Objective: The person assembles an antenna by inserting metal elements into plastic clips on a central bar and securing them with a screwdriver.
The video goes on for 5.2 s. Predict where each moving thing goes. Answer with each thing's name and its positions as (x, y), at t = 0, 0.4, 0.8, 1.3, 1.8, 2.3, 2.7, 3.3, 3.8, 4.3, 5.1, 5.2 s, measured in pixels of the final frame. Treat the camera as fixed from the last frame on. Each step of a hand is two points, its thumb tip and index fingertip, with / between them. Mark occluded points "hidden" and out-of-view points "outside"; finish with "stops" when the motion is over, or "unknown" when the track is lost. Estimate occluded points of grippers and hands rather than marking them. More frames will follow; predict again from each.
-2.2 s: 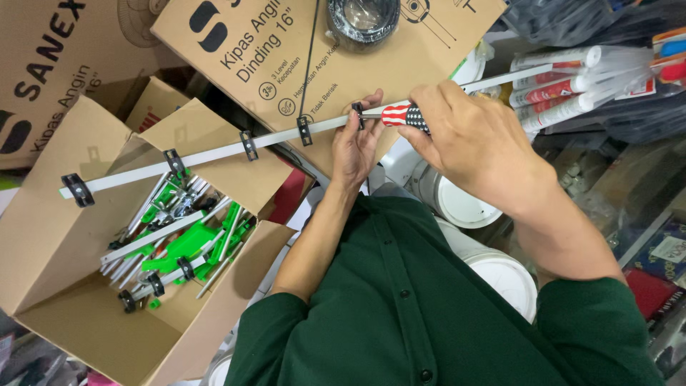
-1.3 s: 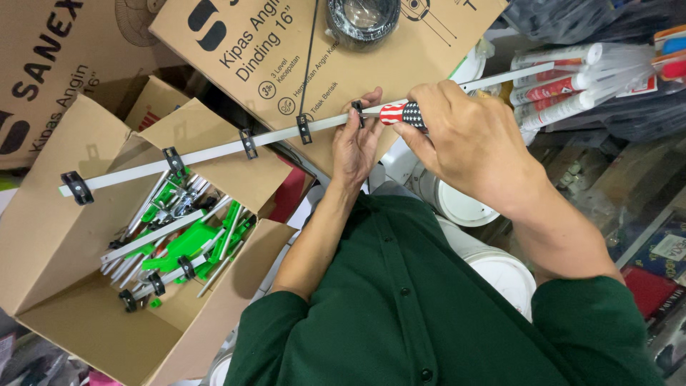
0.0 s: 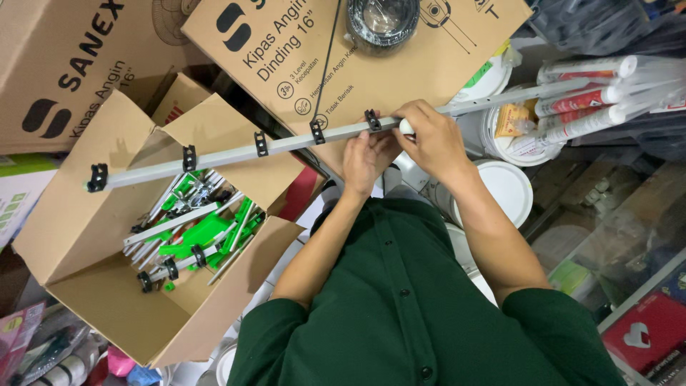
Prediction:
long metal antenna bar with black clips: (343, 131) (332, 137) (314, 149) (299, 148) (317, 134) (307, 126) (302, 128) (289, 133) (319, 134) (321, 104) (315, 84) (315, 85)
screwdriver with flag-pattern handle: (406, 128) (404, 132) (387, 161) (366, 166) (373, 157) (385, 122) (353, 134) (331, 133) (325, 125) stops
left hand: (363, 132)/(373, 115) (368, 139)/(374, 132) (351, 162)/(358, 157) (341, 161)/(344, 150) (326, 126)/(333, 118) (312, 120)/(318, 112) (308, 133)/(312, 121) (325, 184)/(311, 158) (325, 175)/(301, 145) (332, 151)/(316, 124) (337, 155)/(321, 127) (338, 158)/(322, 129)
right hand: (396, 132)/(397, 116) (391, 139)/(396, 123) (373, 171)/(376, 154) (362, 170)/(363, 152) (366, 167)/(363, 148) (359, 172)/(355, 168) (339, 185)/(329, 186) (323, 187)/(317, 161) (355, 144)/(361, 119) (353, 121)/(358, 96) (355, 103)/(365, 58) (357, 111)/(366, 70)

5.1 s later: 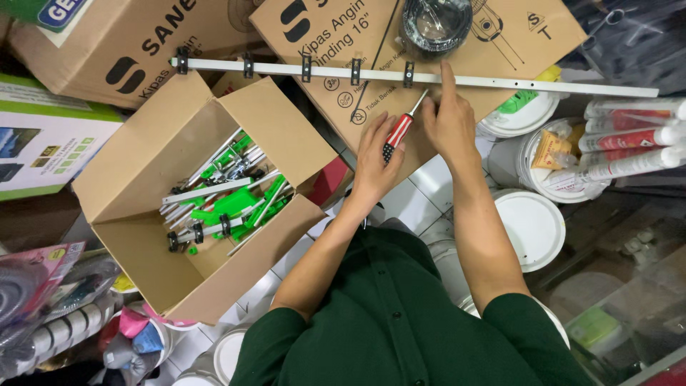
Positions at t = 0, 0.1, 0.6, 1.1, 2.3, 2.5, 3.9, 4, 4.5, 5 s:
long metal antenna bar with black clips: (394, 76) (394, 76) (381, 62) (381, 62) (381, 62) hidden hidden hidden hidden hidden
left hand: (402, 145)/(393, 116) (403, 147)/(394, 117) (405, 184)/(397, 145) (272, 254)/(276, 190) (172, 245)/(153, 205) (170, 229)/(155, 195) (183, 222)/(171, 188) (185, 221)/(175, 188) (190, 222)/(179, 189) (194, 221)/(184, 188)
right hand: (427, 100)/(447, 58) (428, 107)/(445, 69) (398, 178)/(412, 139) (378, 225)/(371, 159) (211, 220)/(208, 195) (226, 199)/(212, 179) (254, 165)/(242, 153) (263, 162)/(248, 152) (281, 177)/(274, 169) (286, 182)/(281, 174)

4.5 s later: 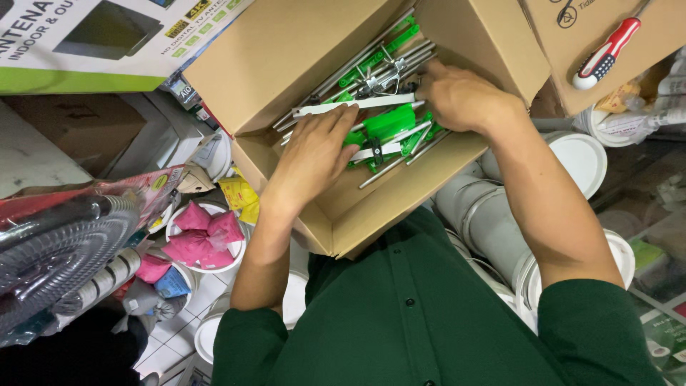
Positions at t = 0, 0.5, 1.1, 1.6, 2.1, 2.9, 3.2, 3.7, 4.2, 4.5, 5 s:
black plastic clip: hidden hidden hidden hidden hidden hidden hidden hidden (478, 115) (559, 168) (636, 193)
left hand: (355, 149)/(353, 106) (357, 148)/(354, 105) (360, 148)/(358, 105) (362, 150)/(360, 106) (363, 152)/(359, 106) (367, 155)/(366, 111) (366, 156)/(365, 111) (368, 152)/(368, 109) (428, 193)/(438, 134) (558, 186)/(559, 150) (629, 200)/(649, 186)
right hand: (439, 109)/(423, 100) (438, 117)/(422, 107) (428, 120)/(409, 112) (434, 110)/(422, 82) (411, 92)/(418, 66) (413, 95)/(411, 71) (412, 96)/(413, 69) (437, 72)/(430, 64) (495, 127)/(496, 109) (571, 170)/(593, 159) (646, 208)/(662, 202)

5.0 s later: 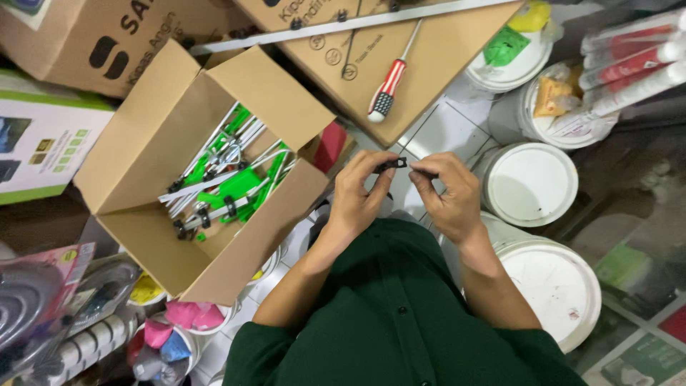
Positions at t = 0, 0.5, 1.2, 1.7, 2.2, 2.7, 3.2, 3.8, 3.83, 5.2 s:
long metal antenna bar with black clips: (375, 19) (375, 19) (375, 19) (376, 8) (380, 15) (394, 7) outside (355, 27) (351, 27) (322, 35)
screwdriver with flag-pattern handle: (396, 73) (396, 73) (396, 73) (396, 73) (396, 73) (361, 45) (359, 35) (354, 24) stops
black plastic clip: (391, 164) (402, 132) (453, 10) outside outside outside outside outside outside (389, 14)
left hand: (392, 171)/(394, 155) (400, 133)/(402, 113) (433, 45)/(420, 25) (413, 20)/(411, 19) (415, 25)/(419, 28) (366, 66)/(353, 40) (377, 39)/(347, 8) (361, 27)/(370, 16) (357, 28)/(367, 18) (322, 33)/(330, 28)
right hand: (411, 173)/(415, 165) (408, 144)/(412, 126) (456, 17)/(457, 0) outside outside outside outside outside outside (402, 18)/(409, 12)

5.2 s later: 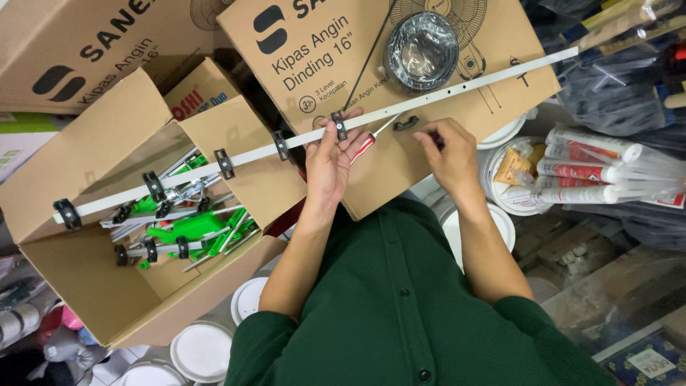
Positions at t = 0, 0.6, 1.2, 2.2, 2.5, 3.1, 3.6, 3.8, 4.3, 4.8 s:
long metal antenna bar with black clips: (328, 131) (327, 129) (322, 116) stops
black plastic clip: (405, 123) (404, 127) (404, 127) (397, 140) (405, 143) (410, 143) (412, 143) (413, 145) (425, 152) (424, 159)
left hand: (329, 124)/(339, 118) (328, 121)/(339, 117) (316, 110)/(331, 105) (394, 144)/(403, 121) (401, 152)/(405, 139) (403, 155)/(404, 145) (406, 157)/(404, 144) (407, 157)/(405, 144) (417, 162)/(418, 147) (417, 174)/(416, 157)
right hand: (418, 134)/(426, 129) (413, 128)/(416, 112) (408, 135)/(409, 124) (424, 153)/(427, 143) (419, 152)/(420, 144) (414, 155)/(421, 149) (414, 158)/(423, 150) (415, 159)/(425, 134) (423, 167)/(431, 144) (423, 171)/(437, 161)

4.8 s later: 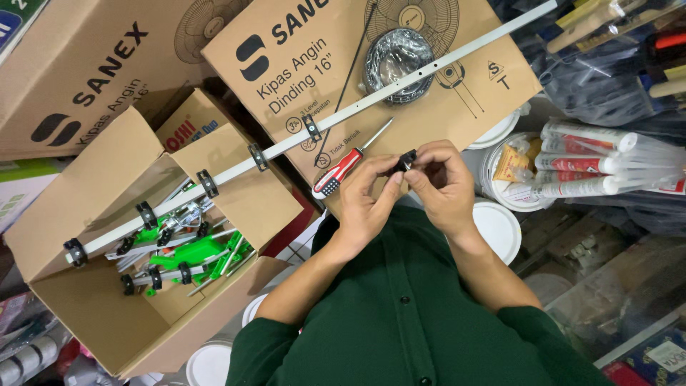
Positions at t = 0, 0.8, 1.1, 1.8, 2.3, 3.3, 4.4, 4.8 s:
right hand: (406, 173)/(419, 161) (412, 165)/(417, 165) (408, 166)/(413, 161) (405, 167)/(410, 164) (413, 160)/(416, 163) (404, 161)/(410, 160) stops

